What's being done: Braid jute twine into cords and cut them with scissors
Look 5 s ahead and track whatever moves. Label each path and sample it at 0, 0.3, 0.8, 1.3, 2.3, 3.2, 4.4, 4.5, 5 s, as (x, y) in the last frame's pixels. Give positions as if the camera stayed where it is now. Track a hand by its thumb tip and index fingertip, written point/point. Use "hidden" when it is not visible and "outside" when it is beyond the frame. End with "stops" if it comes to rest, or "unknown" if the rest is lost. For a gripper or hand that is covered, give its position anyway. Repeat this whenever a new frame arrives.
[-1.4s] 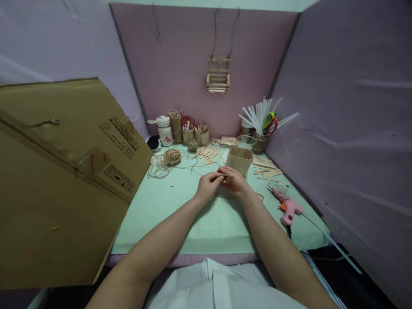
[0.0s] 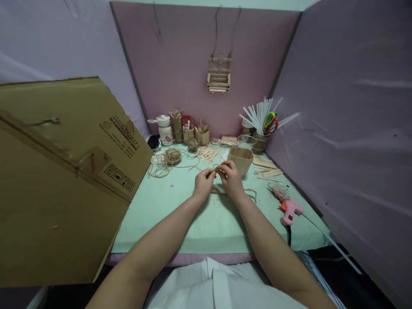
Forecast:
left hand: (216, 172)/(218, 172) (216, 172)/(218, 171) (218, 175)/(223, 176) (217, 172)/(219, 175) (218, 174)/(219, 176) (216, 173)/(218, 172) (222, 179)/(222, 182) (225, 182)/(225, 185) (220, 173)/(218, 170)
right hand: (219, 170)/(215, 170) (219, 168)/(220, 172) (219, 169)/(221, 170) (219, 169)/(219, 168) (219, 169)/(221, 167) (220, 171)/(219, 174) (224, 166)/(224, 170) (227, 165)/(227, 170) (222, 164)/(222, 167)

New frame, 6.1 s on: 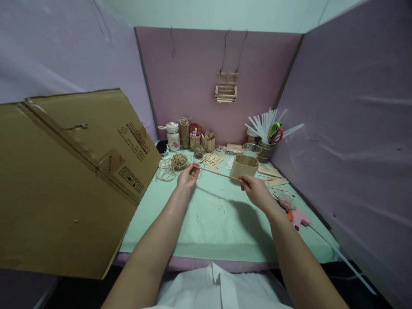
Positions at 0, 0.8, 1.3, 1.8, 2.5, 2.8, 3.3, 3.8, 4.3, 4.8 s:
braided jute cord: (232, 178) (251, 155) (250, 153) (247, 155) (245, 163) (244, 167) (245, 169) (246, 167) (238, 149) (210, 222)
left hand: (193, 164)/(192, 163) (209, 146)/(209, 145) (217, 147)/(217, 145) (217, 161)/(217, 159) (238, 170)/(234, 170) (237, 174)/(237, 172) (237, 181)/(242, 169) (236, 166)/(235, 168) (214, 138)/(212, 139) (214, 164)/(211, 166)
right hand: (239, 180)/(238, 186) (282, 160)/(278, 164) (275, 158)/(273, 161) (267, 172)/(268, 177) (248, 173)/(247, 177) (246, 173)/(245, 178) (243, 172)/(242, 177) (251, 174)/(250, 179) (259, 155)/(257, 160) (219, 169)/(220, 169)

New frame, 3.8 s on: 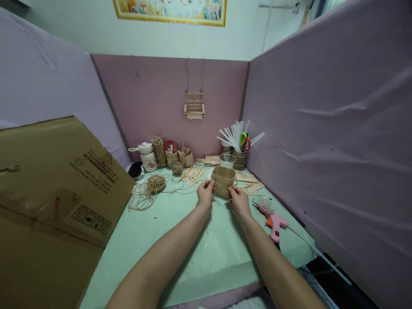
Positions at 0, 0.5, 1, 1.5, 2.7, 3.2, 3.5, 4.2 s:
braided jute cord: (223, 180) (210, 166) (191, 253) (194, 257) (180, 260) stops
left hand: (214, 181)/(213, 183) (187, 157)/(185, 158) (189, 184)/(187, 186) (195, 190)/(196, 196) (200, 197)/(201, 199) (202, 199)/(205, 201) (207, 201)/(209, 203) (200, 197)/(203, 199)
right hand: (228, 187)/(228, 192) (229, 170)/(229, 174) (195, 189)/(197, 188) (198, 194)/(199, 197) (200, 191)/(202, 195) (202, 191)/(204, 193) (207, 186)/(210, 191) (201, 192)/(202, 195)

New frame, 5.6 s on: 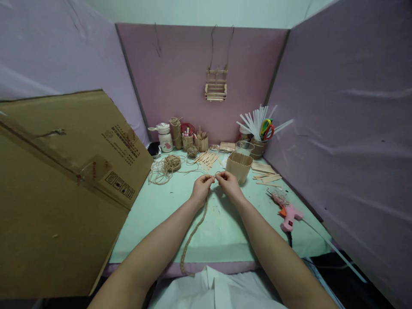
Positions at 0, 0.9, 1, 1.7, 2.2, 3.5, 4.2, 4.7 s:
left hand: (216, 178)/(215, 179) (213, 178)/(211, 180) (213, 179)/(212, 181) (219, 183)/(218, 188) (224, 184)/(225, 182) (226, 188)/(228, 191) (213, 179)/(215, 178) (211, 179)/(214, 178)
right hand: (216, 174)/(217, 178) (213, 177)/(213, 179) (213, 177)/(212, 179) (219, 172)/(220, 176) (223, 169)/(223, 172) (223, 169)/(225, 175) (219, 178)/(214, 173) (214, 178)/(211, 178)

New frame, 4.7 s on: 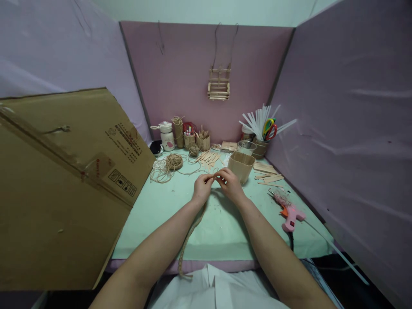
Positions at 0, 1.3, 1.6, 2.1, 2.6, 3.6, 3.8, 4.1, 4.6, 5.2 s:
left hand: (213, 178)/(215, 177) (216, 177)/(216, 178) (215, 177)/(215, 178) (216, 176)/(216, 177) (214, 177)/(216, 177) (215, 179)/(217, 179) (215, 179)/(216, 179) (223, 186)/(223, 190) (226, 186)/(226, 190) (225, 183)/(225, 180)
right hand: (215, 177)/(212, 177) (217, 174)/(217, 178) (217, 174)/(216, 178) (218, 173)/(219, 175) (218, 175)/(216, 177) (217, 175)/(218, 177) (216, 175)/(217, 178) (224, 171)/(226, 175) (228, 169)/(230, 174) (229, 165)/(229, 171)

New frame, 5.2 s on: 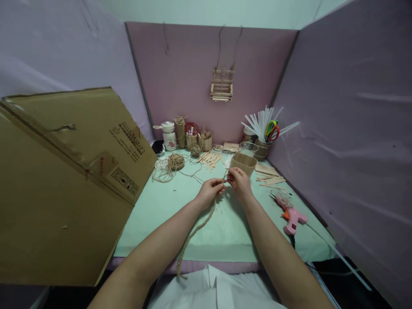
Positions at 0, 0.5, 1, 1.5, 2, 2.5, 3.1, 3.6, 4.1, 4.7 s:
braided jute cord: (197, 228) (196, 225) (188, 230) (197, 225) (195, 222) (195, 223) (195, 223) (196, 223) (196, 221) (197, 225)
left hand: (226, 184)/(227, 181) (235, 220)/(238, 226) (218, 206)/(224, 213) (225, 178)/(228, 182) (219, 181)/(222, 182) (215, 178)/(218, 181) (218, 183)/(223, 184) (222, 183)/(223, 186) (219, 179)/(221, 181) (231, 187)/(231, 193)
right hand: (231, 166)/(231, 172) (198, 171)/(200, 173) (254, 81)/(247, 71) (227, 173)/(223, 168) (221, 178)/(218, 177) (220, 177)/(219, 179) (220, 178)/(218, 180) (222, 177)/(221, 179) (228, 171)/(228, 176) (229, 171)/(230, 177)

